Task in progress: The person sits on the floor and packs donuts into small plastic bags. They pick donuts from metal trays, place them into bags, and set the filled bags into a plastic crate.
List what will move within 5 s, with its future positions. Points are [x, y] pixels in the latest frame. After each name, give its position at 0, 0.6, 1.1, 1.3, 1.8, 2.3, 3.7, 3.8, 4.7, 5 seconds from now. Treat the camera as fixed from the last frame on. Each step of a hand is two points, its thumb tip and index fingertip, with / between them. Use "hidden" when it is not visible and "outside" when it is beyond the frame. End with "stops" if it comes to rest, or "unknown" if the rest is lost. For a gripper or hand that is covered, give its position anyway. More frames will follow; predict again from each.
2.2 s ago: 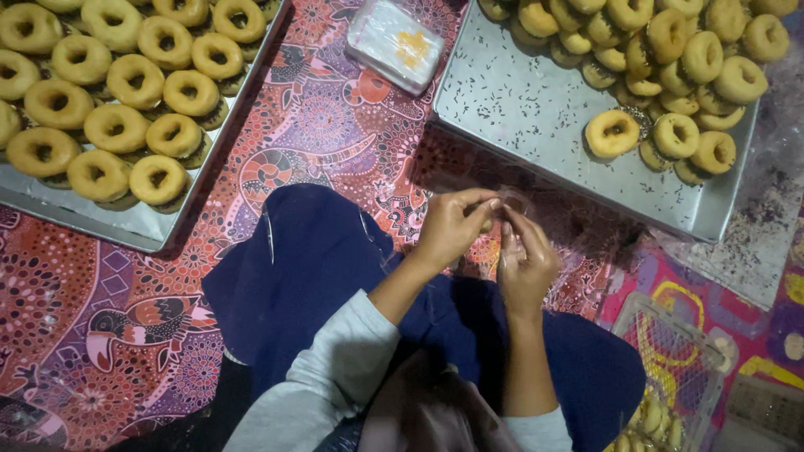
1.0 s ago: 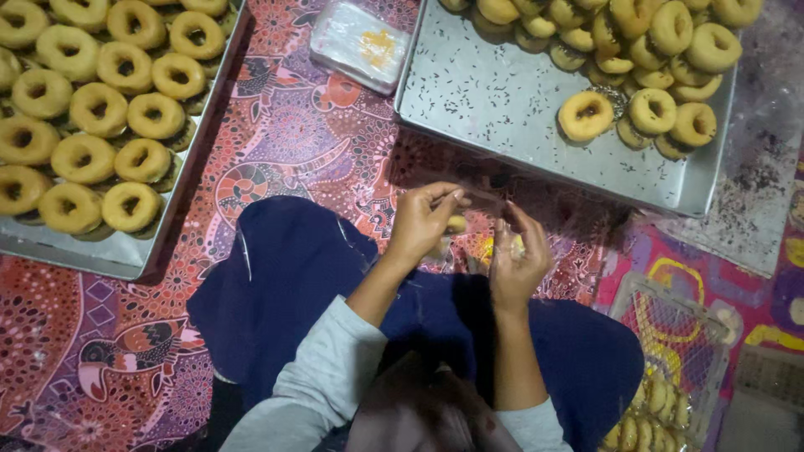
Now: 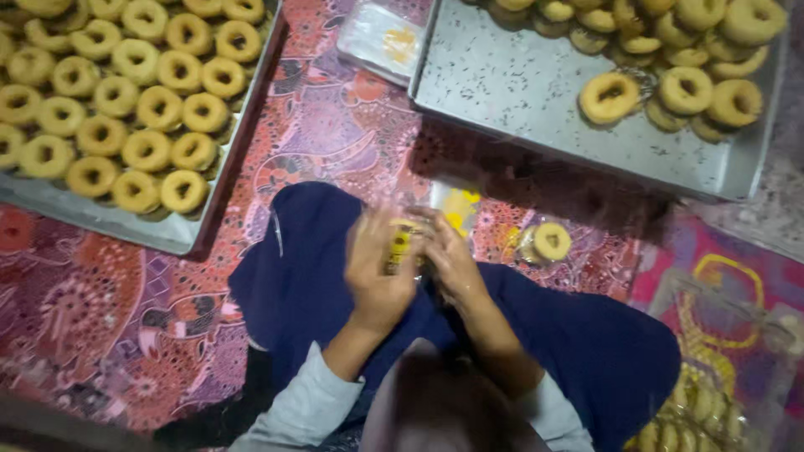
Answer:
bagged donut: [402, 246] [350, 273] [521, 229] [541, 232] [529, 220] [512, 221] hidden hidden hidden hidden
clear plastic bag with yellow print: hidden hidden hidden hidden hidden hidden [451, 214] [434, 214] [499, 207] [511, 214]
left hand: [406, 237]/[398, 219] [325, 266]/[325, 276] [499, 228]/[493, 226] [539, 209]/[523, 208] [525, 210]/[526, 213] [509, 204]/[531, 204] [440, 206]/[429, 195] [428, 199]/[418, 191] [493, 190]/[489, 180] [508, 197]/[506, 184]
right hand: [422, 243]/[422, 216] [377, 254]/[382, 255] [538, 229]/[525, 224] [557, 226]/[557, 231] [573, 226]/[560, 213] [601, 231]/[603, 221] [755, 377]/[768, 371] [738, 377]/[756, 373] [523, 199]/[524, 181] [521, 201]/[533, 176]

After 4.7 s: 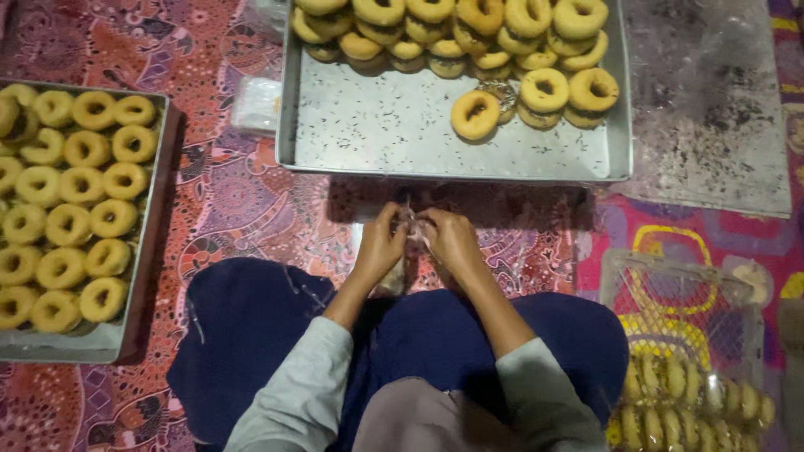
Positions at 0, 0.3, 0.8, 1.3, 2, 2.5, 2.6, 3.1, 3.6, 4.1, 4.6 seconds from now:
clear plastic bag with yellow print: [410, 239] [403, 246] [394, 244] [386, 229] [346, 212] [333, 213] [323, 224] [332, 233] [268, 350] [266, 357] [276, 334]
donut with sprinkles: [475, 114] [475, 114] [475, 114] [475, 114] [462, 119] [341, 225] [335, 241] [328, 230] [268, 360] [264, 361] [275, 341]
left hand: [402, 224]/[398, 215] [395, 230]/[389, 219] [382, 236]/[382, 224] [387, 240]/[387, 229] [323, 198]/[313, 180] [294, 201]/[307, 186] [297, 207]/[313, 183] [379, 291]/[364, 262] [254, 343]/[255, 340] [258, 340]/[260, 328] [214, 345]/[225, 323]
right hand: [424, 226]/[423, 210] [410, 231]/[414, 205] [407, 247]/[404, 225] [401, 253]/[388, 228] [459, 122]/[450, 101] [350, 247]/[367, 205] [343, 255]/[356, 211] [362, 252]/[366, 213] [290, 331]/[286, 320] [266, 326]/[244, 304] [306, 333]/[305, 312]

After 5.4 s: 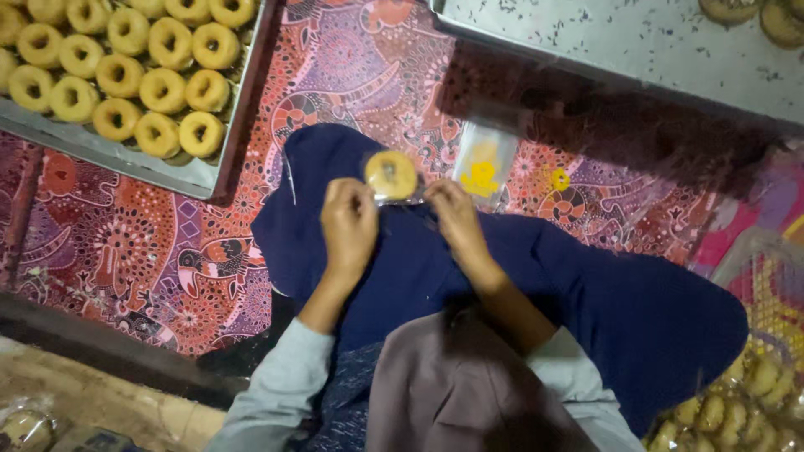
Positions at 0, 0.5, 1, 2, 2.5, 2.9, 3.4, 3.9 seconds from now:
clear plastic bag with yellow print: [393, 180] [533, 177] [536, 172] [542, 157] hidden hidden hidden hidden
donut with sprinkles: [391, 175] [532, 177] [535, 172] [542, 157] hidden hidden hidden hidden
clear plastic bag with yellow print: [484, 163] [479, 150] [510, 120] [477, 110] [479, 102] [480, 123] [469, 143] [466, 151]
donut with sprinkles: [731, 8] hidden hidden outside [530, 75] [489, 133] [470, 174] [471, 183]
left hand: [372, 184]/[369, 190] [479, 141]/[482, 127] [491, 104]/[496, 73] [441, 70]/[434, 57] [440, 63]/[442, 56] [459, 80]/[454, 63] [437, 90]/[439, 88] [436, 101]/[435, 95]
right hand: [432, 184]/[431, 184] [543, 156]/[562, 143] [529, 124]/[537, 102] [681, 18]/outside [514, 138]/[534, 82] [480, 163]/[508, 118] [466, 184]/[493, 140] [466, 189]/[490, 147]

